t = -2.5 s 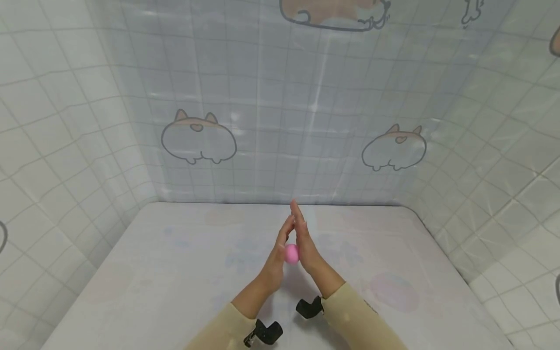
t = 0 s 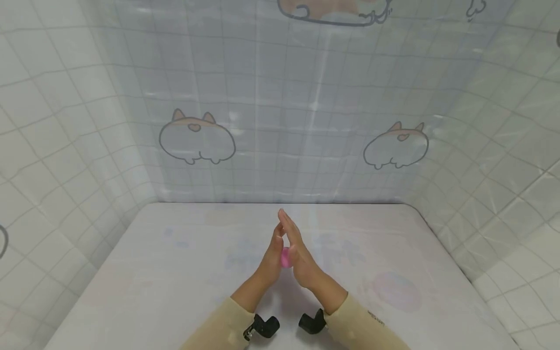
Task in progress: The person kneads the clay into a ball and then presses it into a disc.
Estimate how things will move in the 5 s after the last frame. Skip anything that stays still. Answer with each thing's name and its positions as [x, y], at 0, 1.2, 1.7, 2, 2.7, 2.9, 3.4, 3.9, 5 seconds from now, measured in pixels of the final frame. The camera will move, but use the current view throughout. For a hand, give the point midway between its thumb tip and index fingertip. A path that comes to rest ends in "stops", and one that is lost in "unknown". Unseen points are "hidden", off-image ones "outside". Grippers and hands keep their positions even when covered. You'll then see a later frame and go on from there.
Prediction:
pink clay ball: [286, 258] [282, 257] [289, 253] [286, 253] [280, 257] [282, 257] [290, 258] [286, 262] [322, 229]
left hand: [274, 227] [267, 222] [278, 229] [271, 223] [261, 219] [264, 223] unknown
right hand: [279, 231] [277, 235] [284, 215] [279, 218] [273, 232] [277, 232] [284, 221] [277, 229] [300, 210]

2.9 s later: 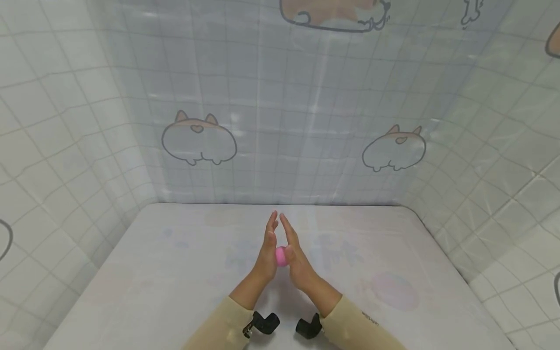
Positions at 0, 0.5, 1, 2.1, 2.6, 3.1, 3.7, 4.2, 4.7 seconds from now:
pink clay ball: [282, 256] [290, 256] [286, 260] [322, 229] [325, 230] hidden hidden hidden hidden
right hand: [278, 230] [284, 220] [277, 228] [299, 210] [302, 215] [293, 245] [286, 247] [284, 245] unknown

